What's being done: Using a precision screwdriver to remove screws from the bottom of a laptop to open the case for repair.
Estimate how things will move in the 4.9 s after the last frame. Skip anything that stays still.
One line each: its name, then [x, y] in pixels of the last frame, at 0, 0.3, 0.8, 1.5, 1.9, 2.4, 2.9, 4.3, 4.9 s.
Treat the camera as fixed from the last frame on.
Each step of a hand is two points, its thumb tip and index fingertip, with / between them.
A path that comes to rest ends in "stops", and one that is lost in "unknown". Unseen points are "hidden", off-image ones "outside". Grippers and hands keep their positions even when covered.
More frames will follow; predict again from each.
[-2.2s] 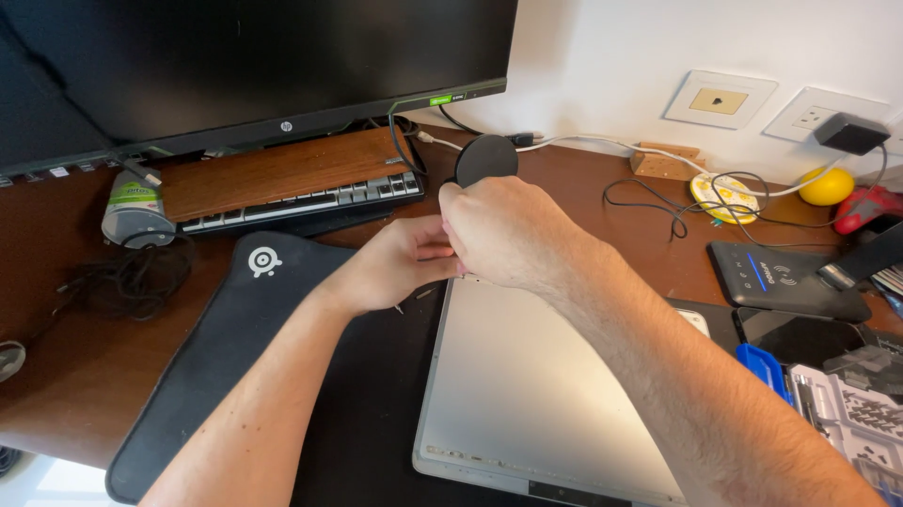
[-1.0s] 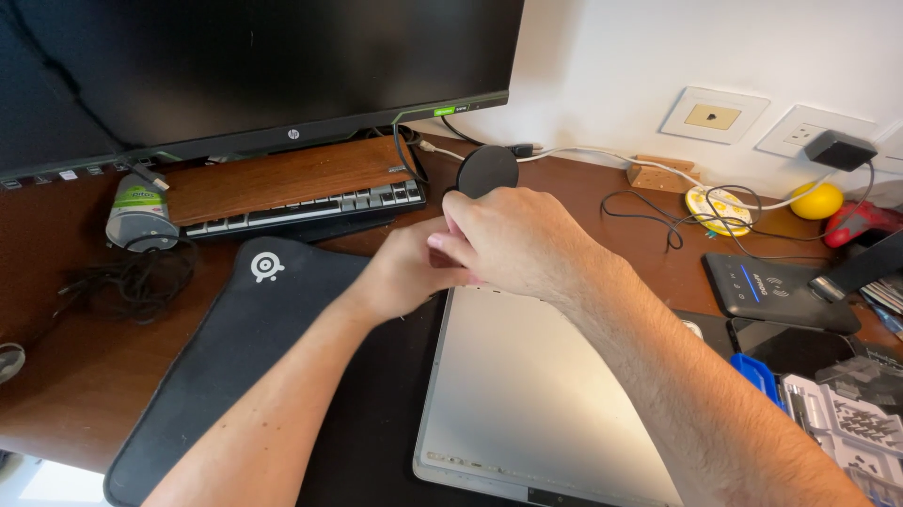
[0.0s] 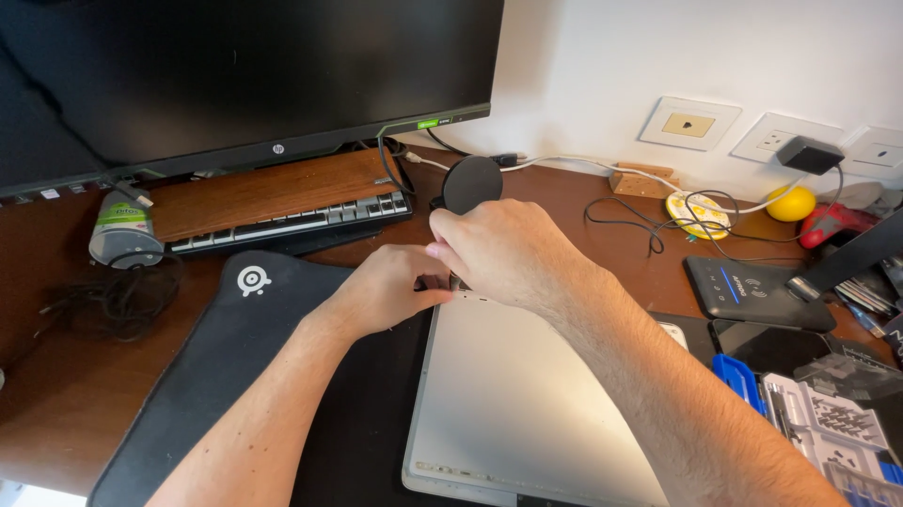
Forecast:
black precision screwdriver: [456, 279] [455, 280] [568, 286] [729, 295] [727, 296] [712, 297] [713, 298] stops
left hand: [448, 300]/[453, 287] [450, 297]/[451, 286] [452, 296]/[446, 289] [424, 278]/[425, 280] stops
right hand: [450, 248]/[457, 249] [446, 245]/[457, 250] [451, 233]/[459, 239] [757, 253]/[737, 267] [736, 268]/[744, 288] [718, 272]/[732, 286] [720, 272]/[732, 285] [700, 273]/[740, 297] [716, 282]/[722, 294]

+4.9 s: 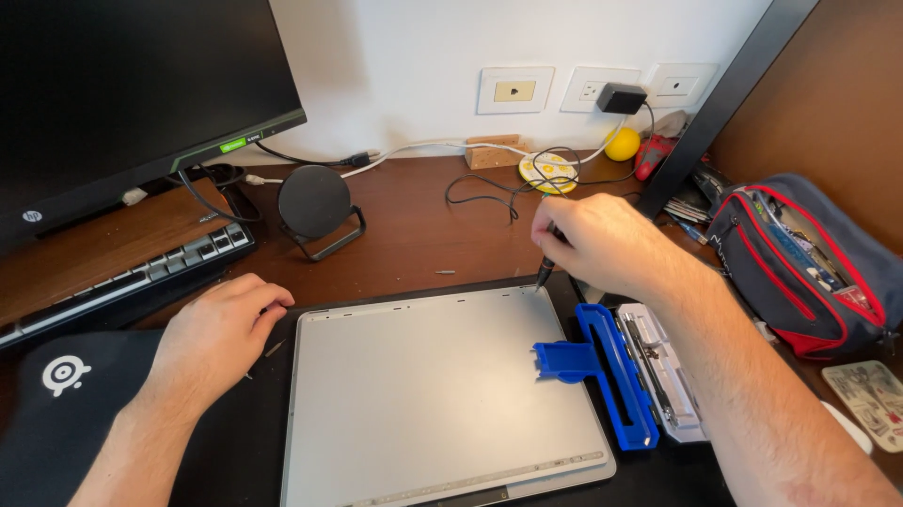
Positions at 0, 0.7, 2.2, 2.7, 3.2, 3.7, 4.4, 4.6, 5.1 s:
black precision screwdriver: [549, 258] [546, 258] [552, 262] [552, 263] [542, 269] [549, 265] [569, 242] [574, 236] [590, 217]
left hand: [277, 309]/[287, 304] [274, 308]/[286, 303] [272, 309]/[286, 301] [292, 285]/[295, 281] [531, 293]/[525, 283] [535, 286]/[529, 283] [539, 287]/[528, 280] [540, 286]/[528, 281] [504, 261]/[494, 270]
right hand: [547, 235]/[556, 245] [544, 247]/[528, 239] [541, 234]/[546, 237] [534, 241]/[553, 239] [536, 231]/[544, 216] [542, 228]/[554, 224] [551, 235]/[561, 225] [554, 227]/[564, 224] [590, 189]/[601, 186]

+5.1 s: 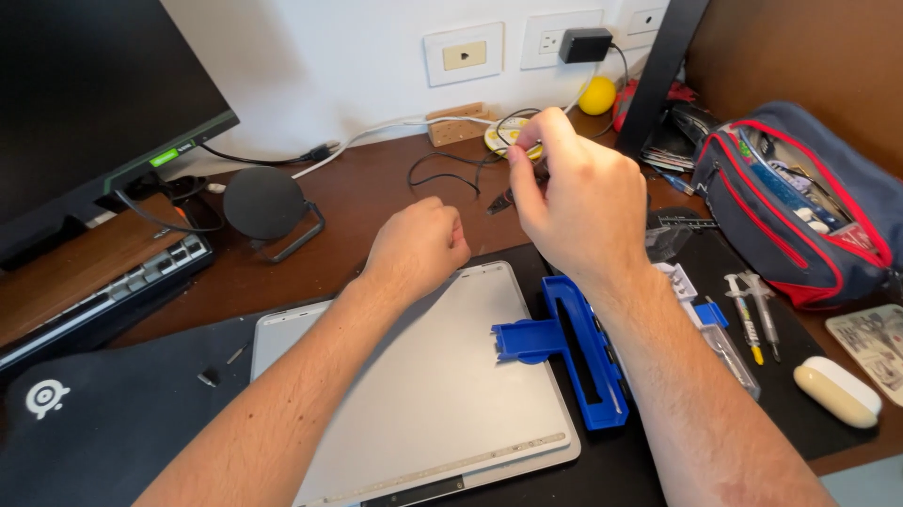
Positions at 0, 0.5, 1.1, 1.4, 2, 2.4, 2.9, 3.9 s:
black precision screwdriver: [519, 187] [510, 184] [513, 186] [514, 185] [511, 190] [512, 192] [511, 193] [498, 193]
left hand: [458, 243]/[447, 253] [445, 263]/[456, 261] [455, 275]/[451, 265] [461, 269]/[462, 271] [320, 268]/[319, 283] [249, 295]/[255, 303] [218, 329]/[216, 341] [480, 479]/[470, 413]

